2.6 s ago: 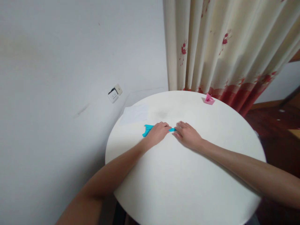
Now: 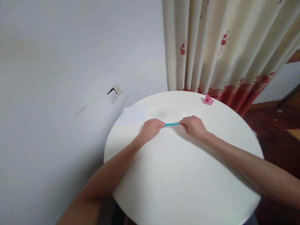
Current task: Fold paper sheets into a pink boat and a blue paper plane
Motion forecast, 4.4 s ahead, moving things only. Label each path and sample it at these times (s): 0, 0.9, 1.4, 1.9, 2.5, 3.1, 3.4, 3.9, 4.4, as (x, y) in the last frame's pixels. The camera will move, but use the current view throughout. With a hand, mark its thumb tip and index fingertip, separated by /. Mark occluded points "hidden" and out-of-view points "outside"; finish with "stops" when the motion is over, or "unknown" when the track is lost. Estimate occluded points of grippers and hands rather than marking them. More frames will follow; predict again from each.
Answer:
blue paper plane: (164, 125) (161, 130) (160, 128) (155, 126) (160, 129) (163, 121) (164, 119) (163, 124) (159, 128)
left hand: (164, 125)/(164, 126) (171, 129)/(172, 125) (170, 128)/(170, 129) (164, 126)/(165, 127) (171, 130)/(170, 132) (159, 122)/(160, 123) (153, 120)/(155, 121) (161, 120)/(163, 114) (170, 127)/(170, 129)
right hand: (182, 124)/(180, 126) (180, 128)/(177, 130) (177, 127)/(177, 130) (181, 123)/(179, 124) (178, 130)/(177, 132) (184, 121)/(183, 123) (186, 119)/(184, 122) (182, 123)/(181, 125) (178, 127)/(177, 130)

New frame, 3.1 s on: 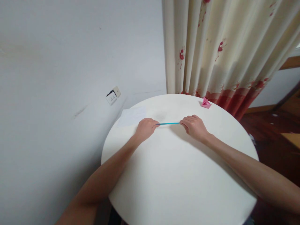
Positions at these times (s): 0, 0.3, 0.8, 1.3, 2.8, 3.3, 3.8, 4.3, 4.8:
blue paper plane: (162, 124) (163, 122) (162, 126) (158, 130) (164, 123) (168, 108) (168, 125) (168, 129) (166, 132)
left hand: (158, 125)/(159, 126) (152, 123)/(154, 123) (160, 122)/(162, 117) (169, 130)/(169, 131) (159, 122)/(159, 124) (147, 114)/(149, 113) (167, 130)/(170, 127) (166, 129)/(168, 130) (166, 130)/(167, 131)
right hand: (182, 123)/(181, 126) (185, 122)/(183, 124) (181, 125)/(180, 128) (177, 130)/(176, 132) (185, 122)/(184, 124) (189, 118)/(189, 122) (181, 130)/(181, 134) (181, 130)/(182, 133) (180, 135)/(180, 137)

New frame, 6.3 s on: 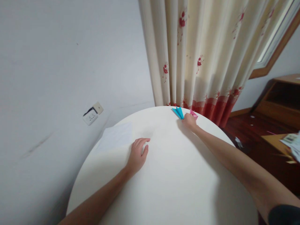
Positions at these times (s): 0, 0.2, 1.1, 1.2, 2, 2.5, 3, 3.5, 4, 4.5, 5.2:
white paper sheet: (116, 136) (116, 136) (116, 136) (116, 136) (116, 136) (116, 136) (118, 139) (153, 149) (157, 147) (156, 154) (156, 154)
left hand: (147, 145)/(150, 141) (147, 145)/(150, 142) (150, 148)/(154, 146) (150, 149)/(154, 146) (149, 150)/(153, 149) (140, 144)/(142, 138) (134, 143)/(128, 140) (161, 163)/(165, 155) (148, 150)/(148, 138) (152, 159)/(152, 143) (152, 159)/(152, 143)
right hand: (185, 120)/(185, 119) (186, 120)/(185, 119) (177, 138)/(175, 140) (175, 140)/(173, 142) (167, 147)/(167, 149) (167, 147)/(168, 150) (167, 148)/(168, 150) (170, 141)/(169, 143) (163, 150)/(165, 138) (161, 158)/(160, 142) (161, 158)/(160, 141)

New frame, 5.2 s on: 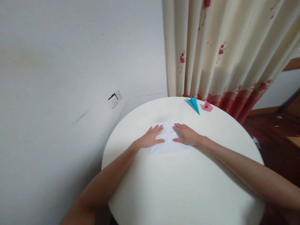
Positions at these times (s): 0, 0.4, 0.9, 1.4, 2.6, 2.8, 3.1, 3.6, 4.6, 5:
white paper sheet: (169, 136) (169, 136) (169, 136) (168, 135) (169, 132) (168, 132) (168, 130) (170, 130) (168, 125) (167, 128)
left hand: (165, 141)/(164, 128) (164, 141)/(165, 129) (163, 138)/(165, 132) (162, 135)/(163, 135) (159, 130)/(159, 132) (158, 129)/(159, 131) (159, 129)/(160, 130) (159, 127)/(159, 129) (156, 123)/(157, 125) (158, 124)/(158, 126)
right hand: (173, 141)/(172, 127) (174, 140)/(173, 128) (175, 138)/(173, 130) (177, 132)/(175, 133) (182, 125)/(180, 127) (181, 125)/(179, 127) (181, 125)/(179, 127) (183, 120)/(180, 115) (185, 117)/(184, 110) (181, 121)/(180, 122)

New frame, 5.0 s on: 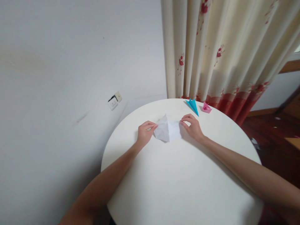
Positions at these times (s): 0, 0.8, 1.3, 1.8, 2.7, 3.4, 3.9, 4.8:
white paper sheet: (167, 129) (171, 139) (169, 140) (169, 137) (170, 137) (169, 137) (169, 136) (167, 141)
left hand: (158, 125)/(159, 127) (167, 139)/(163, 141) (163, 130)/(160, 136) (164, 130)/(162, 135) (168, 135)/(170, 134) (167, 132)/(168, 134) (167, 133)/(164, 133) (169, 136)/(168, 136)
right hand: (181, 122)/(180, 123) (175, 130)/(174, 133) (173, 131)/(174, 132) (176, 130)/(174, 131) (176, 133)/(173, 131) (174, 135)/(173, 134) (178, 122)/(173, 125) (170, 138)/(173, 137)

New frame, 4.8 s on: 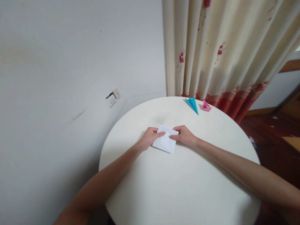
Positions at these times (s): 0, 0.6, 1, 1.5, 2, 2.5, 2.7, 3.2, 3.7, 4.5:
white paper sheet: (165, 139) (167, 140) (169, 136) (167, 133) (165, 132) (166, 137) (165, 139) (165, 138) (164, 139) (165, 141)
left hand: (167, 134)/(166, 134) (166, 131)/(166, 137) (168, 135)/(167, 136) (168, 136)/(166, 133) (167, 133)/(166, 132) (166, 133)/(165, 132) (166, 132)/(165, 135) (166, 132)/(166, 135) (164, 127)/(163, 134) (165, 130)/(165, 133)
right hand: (169, 137)/(171, 136) (169, 133)/(170, 136) (169, 133)/(172, 135) (169, 133)/(170, 129) (169, 136)/(170, 137) stops

